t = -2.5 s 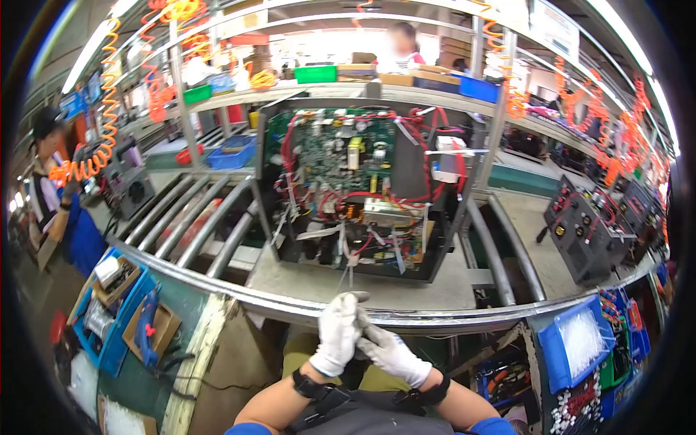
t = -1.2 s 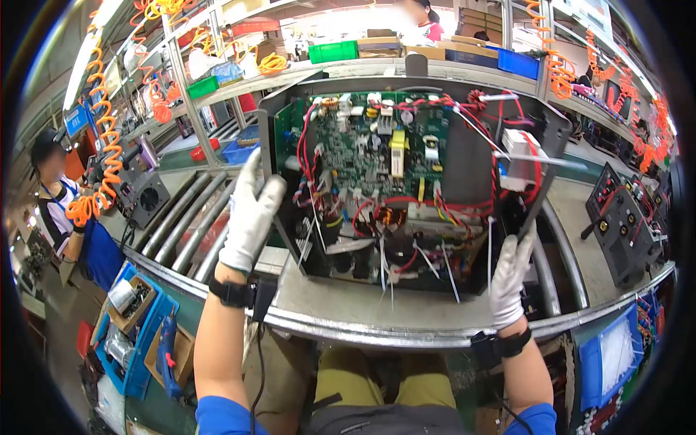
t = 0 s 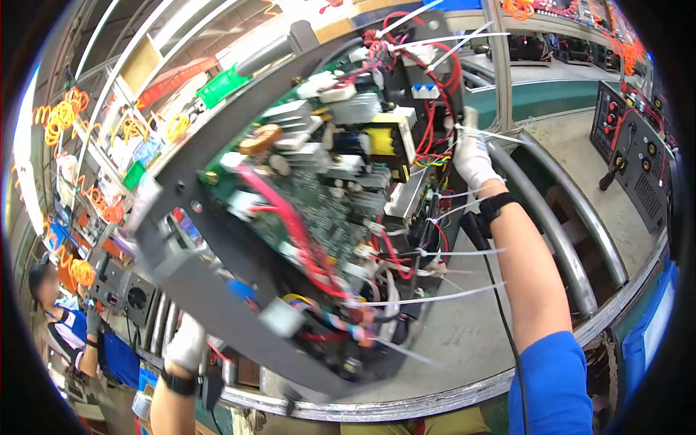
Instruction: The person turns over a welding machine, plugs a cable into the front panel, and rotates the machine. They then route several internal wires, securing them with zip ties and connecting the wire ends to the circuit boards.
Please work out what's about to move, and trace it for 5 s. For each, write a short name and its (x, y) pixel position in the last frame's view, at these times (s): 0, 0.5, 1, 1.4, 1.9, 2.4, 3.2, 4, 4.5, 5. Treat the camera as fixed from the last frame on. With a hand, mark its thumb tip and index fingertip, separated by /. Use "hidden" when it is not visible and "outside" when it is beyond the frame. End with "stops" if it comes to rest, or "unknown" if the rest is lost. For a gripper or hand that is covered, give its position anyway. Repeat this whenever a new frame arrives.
grey welding machine: (315, 207) (325, 250) (355, 245) (353, 289) (404, 285) (396, 272) (396, 272) (394, 274) (392, 225) (401, 216)
black cable with plug: (291, 400) (291, 400) (291, 400) (291, 400) (592, 387) (534, 413) (570, 343) (568, 338) (572, 412) (572, 412)
left hand: (216, 307)/(217, 295) (208, 313)/(236, 272) outside/(351, 408) (276, 404)/(268, 377) (452, 429)/(484, 431) outside outside/(405, 433) (445, 423)/(427, 424) (280, 283)/(263, 261) (277, 313)/(272, 302)
right hand: (450, 122)/(457, 111) (463, 400)/(503, 330) (515, 257)/(499, 239) (557, 310)/(559, 273) unknown

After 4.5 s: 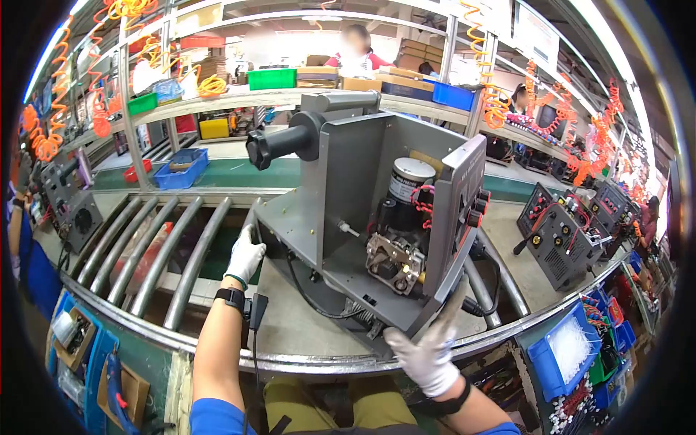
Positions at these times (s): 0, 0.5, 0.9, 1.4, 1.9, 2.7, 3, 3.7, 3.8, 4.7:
grey welding machine: (375, 217) (383, 213) (390, 228) (347, 219) stops
white zip tie: hidden hidden hidden hidden hidden (321, 335) (352, 318) (436, 259) (420, 201) (438, 222)
left hand: (263, 245)/(251, 225) (259, 265)/(255, 257) (284, 326)/(271, 313) (257, 323)/(255, 334) unknown
right hand: (397, 330)/(469, 282) (449, 293)/(488, 258) (503, 307)/(510, 286) (560, 339)/(563, 334) unknown

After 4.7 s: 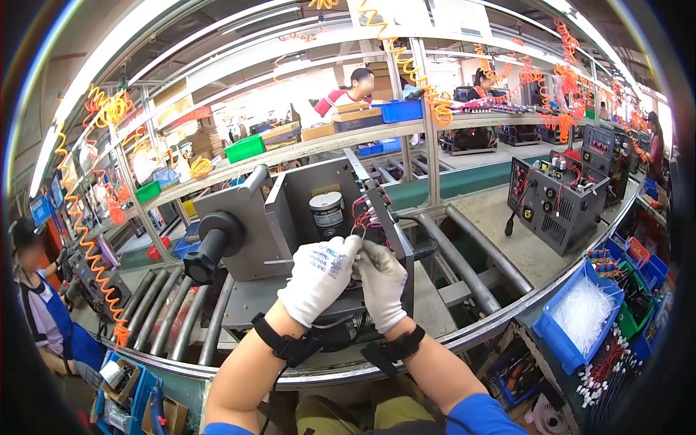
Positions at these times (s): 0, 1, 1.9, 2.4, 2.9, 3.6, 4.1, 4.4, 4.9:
white zip tie: (362, 234) (363, 235) (373, 253) stops
white zip tie: hidden hidden hidden (317, 380) (294, 370) (285, 345) (287, 339) (287, 345) (287, 344)
thin black internal cable: (283, 342) (283, 342) (283, 342) (283, 342) (283, 342) (307, 343) (306, 345) (304, 352) (314, 352)
left hand: (350, 252)/(351, 243) (356, 252)/(352, 241) (355, 300)/(355, 301) (284, 378)/(284, 369) (277, 369)/(278, 365) (271, 341)/(275, 336) (272, 331)/(270, 332) (272, 335)/(269, 334) (275, 334)/(277, 331)
right hand: (359, 253)/(360, 243) (366, 261)/(363, 252) (372, 322)/(369, 302) (347, 368)/(342, 365) (310, 371)/(306, 368) (296, 348)/(294, 344) (295, 348)/(292, 339) (291, 352)/(289, 347) (295, 353)/(290, 346)

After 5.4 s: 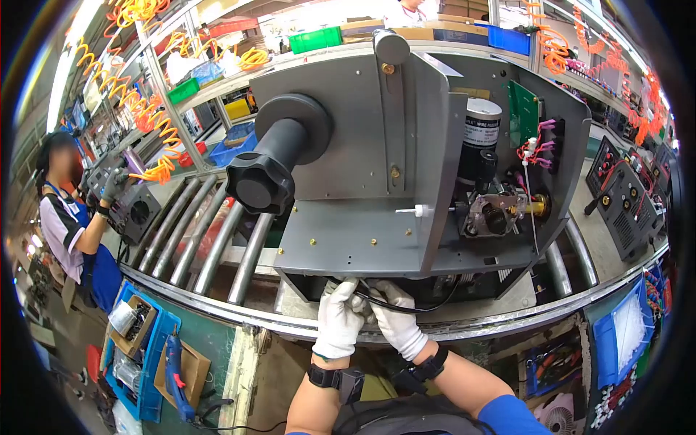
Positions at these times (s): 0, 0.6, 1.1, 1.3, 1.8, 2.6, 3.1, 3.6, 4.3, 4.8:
white zip tie: (362, 287) (366, 285) (359, 288) hidden hidden hidden hidden (344, 269) (349, 267) (344, 257)
thin black internal cable: (402, 309) (402, 312) (402, 309) (401, 306) (401, 303) (397, 302) (396, 297) (379, 304) (414, 285) (425, 292)
left hand: (351, 280)/(350, 279) (356, 287)/(357, 288) (349, 280)/(348, 282) (350, 280)/(349, 282) (351, 276)/(347, 285) (348, 271)/(349, 279) (331, 272)/(325, 260) (342, 253)/(341, 250) (330, 219)/(350, 247) (342, 248)/(345, 233)
right hand: (366, 293)/(365, 289) (373, 300)/(371, 292) (365, 300)/(363, 291) (366, 299)/(365, 287) (362, 290)/(361, 281) (360, 288)/(359, 279) (368, 282)/(360, 281) (359, 307)/(354, 307) (356, 285)/(352, 279) (352, 284)/(347, 279)

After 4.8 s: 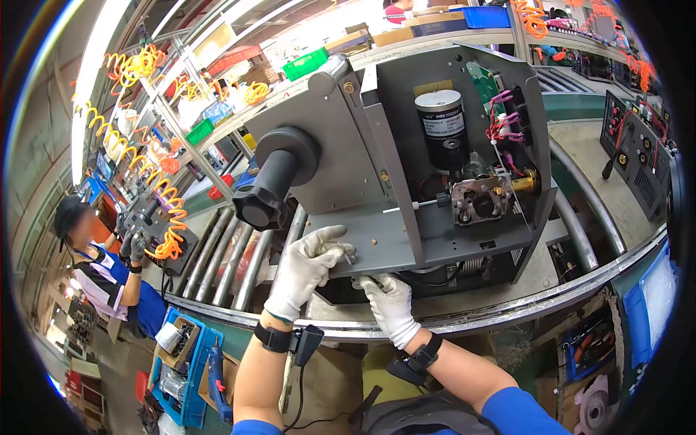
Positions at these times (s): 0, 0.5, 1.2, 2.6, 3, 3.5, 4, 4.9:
white zip tie: (349, 259) (354, 269) (363, 280) (366, 281) (367, 291) (367, 289) hidden hidden
left hand: (341, 251)/(345, 238) (348, 261)/(353, 248) (344, 283)/(345, 276) (361, 281)/(361, 281) (360, 277)/(358, 290) (357, 276)/(356, 292) (368, 304)/(391, 298) (428, 326)/(431, 319)
right hand: (362, 284)/(358, 279) (359, 281)/(357, 276) (366, 288)/(372, 290) (369, 289)/(365, 282) (372, 304)/(372, 302) (375, 304)/(380, 300) (439, 360)/(437, 348) (587, 344)/(588, 331)

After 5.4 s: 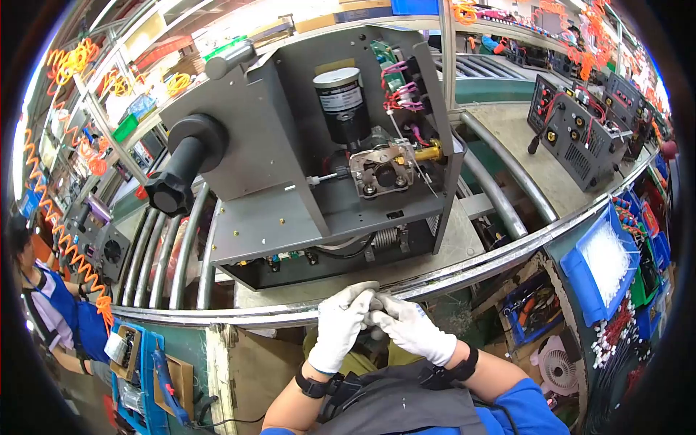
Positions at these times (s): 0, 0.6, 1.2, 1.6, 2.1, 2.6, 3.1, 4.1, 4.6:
white zip tie: (372, 304) (396, 266) (381, 247) hidden hidden hidden hidden (362, 226) (363, 226)
thin black internal cable: (343, 254) (367, 247) hidden hidden hidden hidden hidden hidden hidden
left hand: (364, 292)/(371, 284) (366, 237)/(368, 223) (360, 240)/(368, 232) (357, 243)/(358, 238) (363, 238)/(364, 234) (361, 236)/(361, 232) (359, 234)/(357, 237) (355, 216)/(358, 213) (357, 214)/(352, 202)
right hand: (374, 316)/(366, 296) (399, 278)/(392, 278) (369, 250)/(362, 251) (376, 246)/(367, 241) (379, 250)/(370, 247) (376, 252)/(367, 247) (371, 249)/(364, 245) (369, 236)/(360, 235) (370, 234)/(367, 229)

